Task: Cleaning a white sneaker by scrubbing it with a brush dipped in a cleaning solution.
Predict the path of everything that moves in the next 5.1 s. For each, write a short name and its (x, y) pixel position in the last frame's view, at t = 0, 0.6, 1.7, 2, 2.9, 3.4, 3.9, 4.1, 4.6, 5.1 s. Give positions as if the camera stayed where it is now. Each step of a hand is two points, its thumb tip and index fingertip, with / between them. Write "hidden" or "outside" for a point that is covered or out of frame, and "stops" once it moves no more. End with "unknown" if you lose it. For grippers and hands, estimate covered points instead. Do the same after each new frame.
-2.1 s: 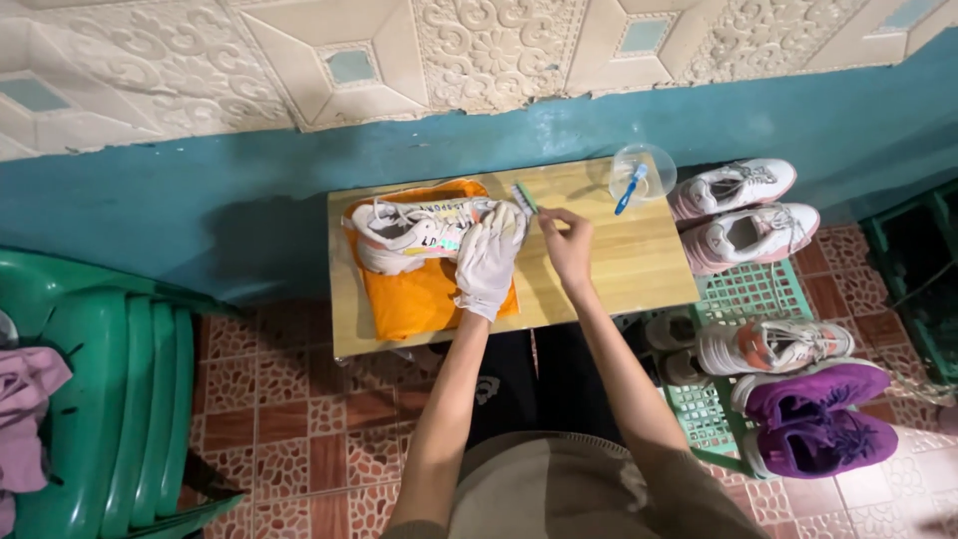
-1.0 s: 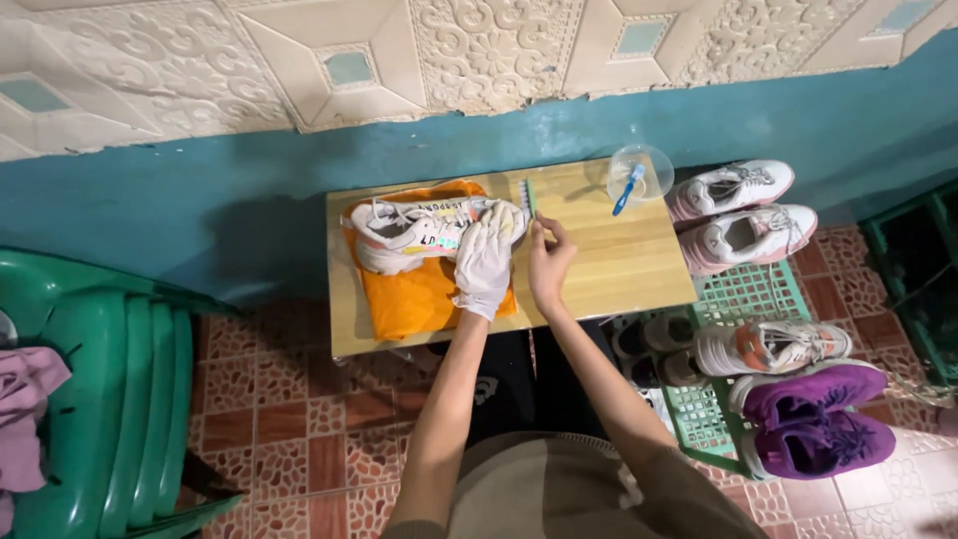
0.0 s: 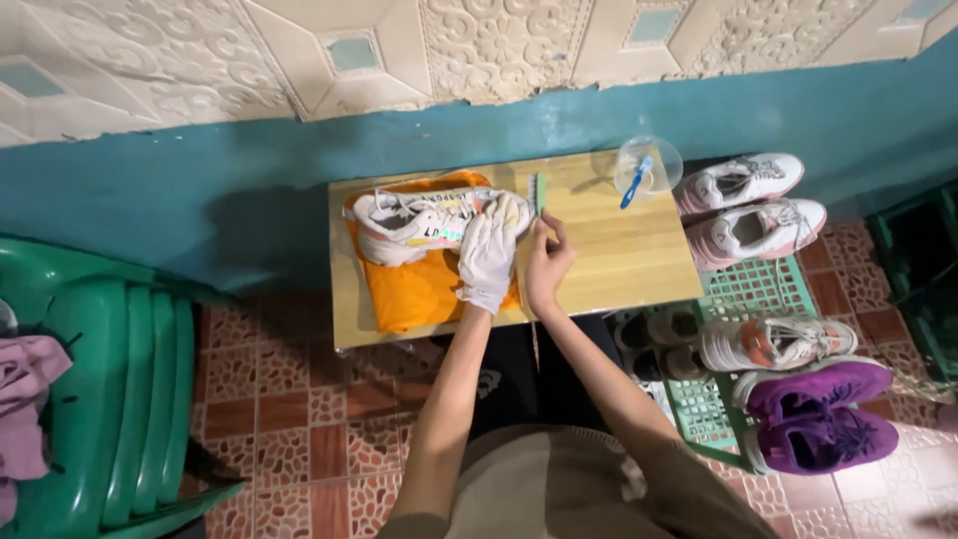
green scrub brush: (540, 207) (539, 208) (538, 230) (535, 231) (529, 243) (521, 258) (518, 265) (534, 235) (540, 222) (538, 214)
right hand: (541, 226)/(539, 214) (539, 228)/(538, 216) (534, 245)/(537, 236) (534, 246)/(535, 236) (522, 268)/(529, 250) (512, 281)/(521, 265) (510, 290)/(516, 272) (528, 256)/(536, 237) (536, 241)/(542, 219) (542, 231)/(538, 215)

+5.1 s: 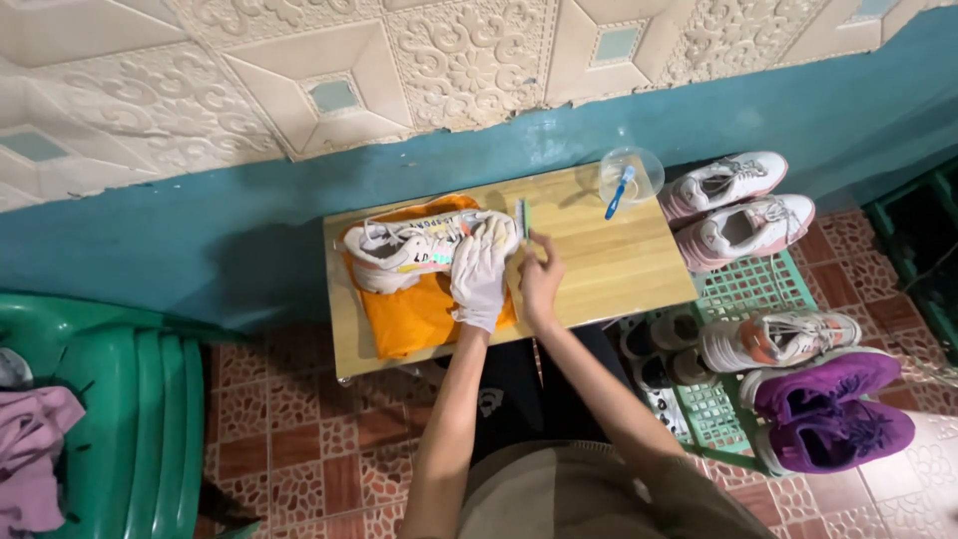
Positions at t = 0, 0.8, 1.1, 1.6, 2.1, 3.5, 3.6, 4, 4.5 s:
white sneaker with orange accents and black lettering: (430, 247) (435, 249) (443, 254) (442, 250) (455, 230) (472, 220) stops
green scrub brush: (525, 232) (562, 260) (564, 252) (539, 246) (554, 209) (503, 245) (510, 236) (502, 248) (657, 172)
left hand: (506, 232)/(498, 231) (521, 253)/(508, 233) (514, 263)/(484, 222) (428, 286)/(389, 235) (421, 242)/(401, 250) (477, 273)/(416, 217) (479, 273)/(418, 215) (475, 269)/(417, 216) (484, 276)/(422, 216)
right hand: (530, 248)/(526, 233) (569, 274)/(566, 260) (572, 264)/(567, 250) (546, 255)/(539, 242) (564, 217)/(555, 209) (512, 267)/(504, 255) (524, 259)/(516, 245) (511, 271)/(503, 258) (655, 182)/(657, 170)

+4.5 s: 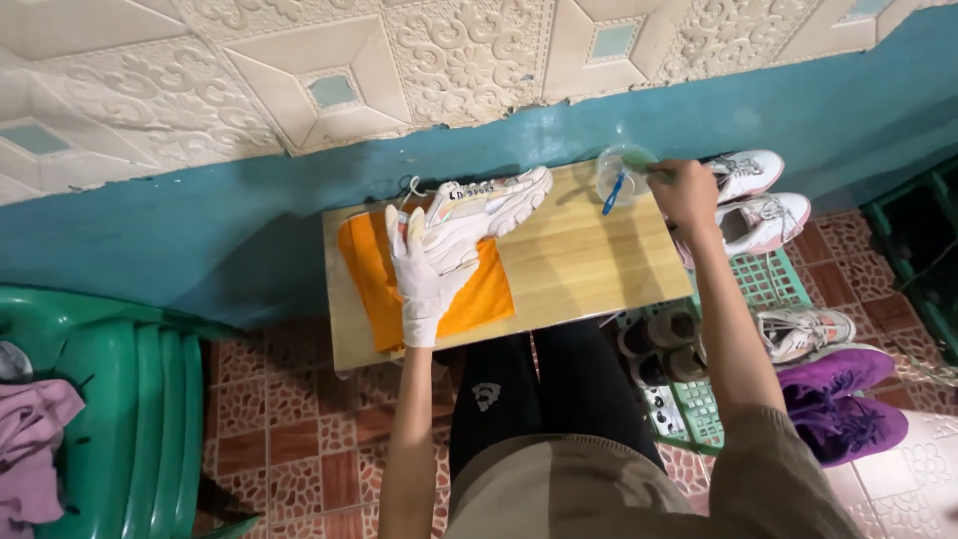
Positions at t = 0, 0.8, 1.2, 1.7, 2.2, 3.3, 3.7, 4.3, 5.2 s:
green scrub brush: (648, 168) (646, 165) (549, 218) (552, 204) (536, 221) (512, 245) (521, 228) (513, 236) (553, 204)
right hand: (647, 177)/(648, 165) (641, 177)/(645, 170) (562, 235)/(554, 215) (557, 226)/(551, 209) (542, 240)/(536, 223) (523, 265)/(518, 251) (530, 250)/(524, 235) (518, 257)/(517, 243) (543, 220)/(546, 209)

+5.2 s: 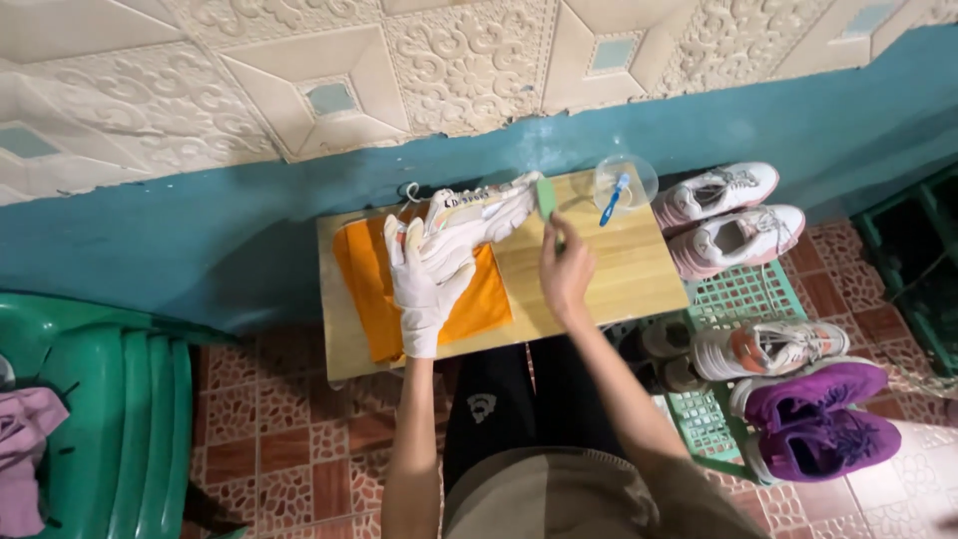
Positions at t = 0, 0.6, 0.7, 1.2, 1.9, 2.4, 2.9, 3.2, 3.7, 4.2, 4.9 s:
green scrub brush: (551, 211) (551, 212) (556, 197) (554, 190) (559, 182) (555, 185) (551, 190) (560, 182) (557, 187) (547, 184) (515, 223)
left hand: (476, 269)/(400, 214) (475, 269)/(420, 218) (475, 269)/(421, 219) (477, 269)/(424, 220) (472, 271)/(421, 219) (476, 272)/(426, 218) (478, 271)/(427, 222) (476, 272)/(428, 220) (476, 273)/(409, 211) stops
right hand: (542, 228)/(544, 217) (547, 226)/(547, 216) (553, 207)/(553, 200) (552, 199)/(552, 195) (556, 194)/(556, 192) (553, 195)/(554, 191) (549, 200)/(549, 195) (558, 192)/(558, 185) (560, 195)/(558, 187) (544, 197)/(545, 189) (513, 246)/(512, 228)

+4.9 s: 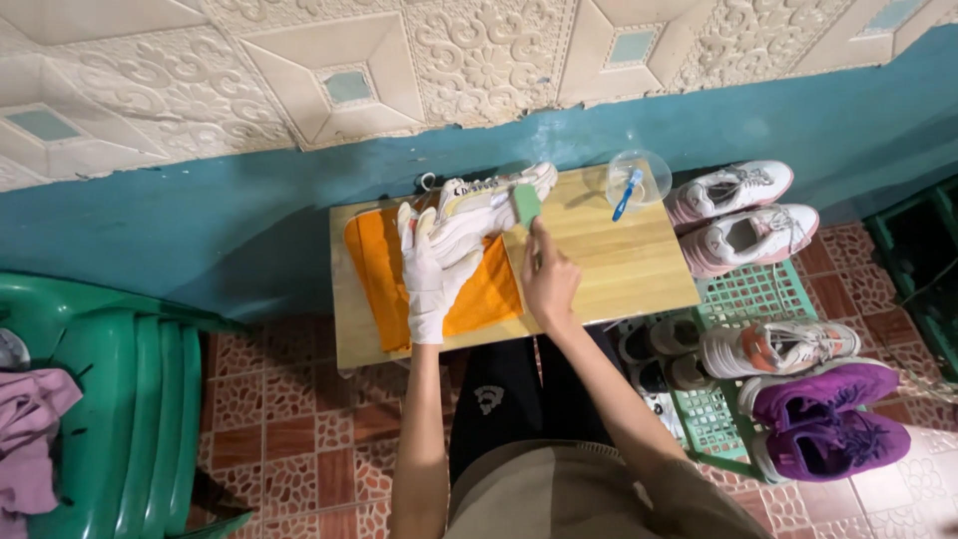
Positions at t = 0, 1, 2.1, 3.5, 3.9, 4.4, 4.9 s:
green scrub brush: (530, 219) (528, 222) (491, 236) (472, 250) (476, 256) (488, 248) (488, 247)
left hand: (483, 254)/(426, 205) (479, 253)/(430, 212) (472, 248)/(416, 211) (477, 269)/(400, 227) (479, 271)/(400, 225) (481, 272)/(401, 223) (470, 257)/(386, 223)
right hand: (527, 242)/(527, 223) (523, 245)/(525, 228) (499, 257)/(495, 243) (489, 250)/(477, 255) (499, 253)/(479, 256) (508, 245)/(494, 248) (504, 244)/(493, 248)

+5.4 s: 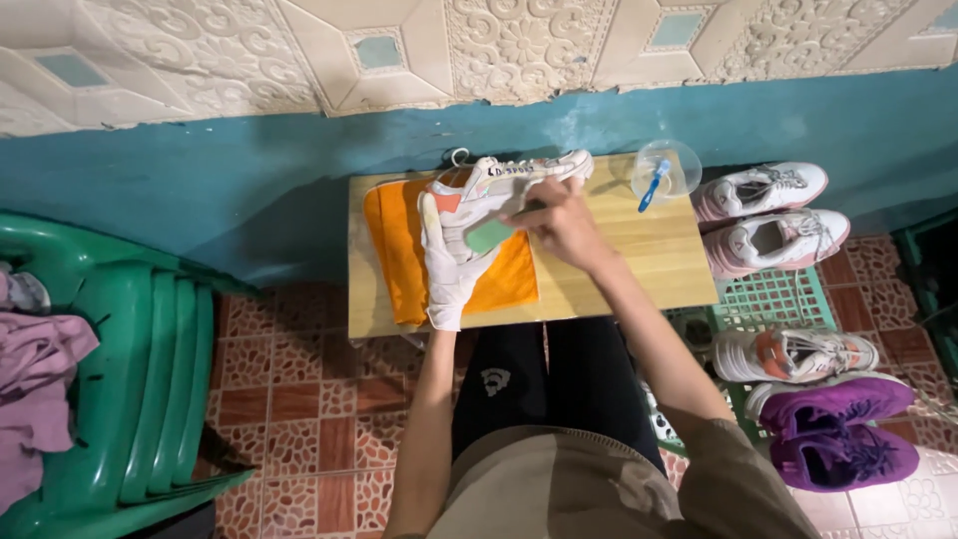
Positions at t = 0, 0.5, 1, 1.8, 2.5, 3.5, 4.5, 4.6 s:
green scrub brush: (503, 228) (492, 236) (474, 232) (508, 219) (468, 224) (468, 226) (480, 242) (494, 238)
left hand: (499, 255)/(424, 193) (502, 253)/(421, 198) (462, 223)/(428, 200) (501, 248)/(415, 191) (421, 211)/(445, 200) (429, 212)/(446, 199) (500, 239)/(427, 196) (506, 250)/(426, 194)
right hand: (523, 225)/(511, 227) (512, 233)/(495, 235) (486, 238)/(476, 235) (523, 224)/(515, 222) (479, 230)/(472, 228) (484, 230)/(474, 231) (497, 237)/(484, 242) (520, 238)/(500, 239)

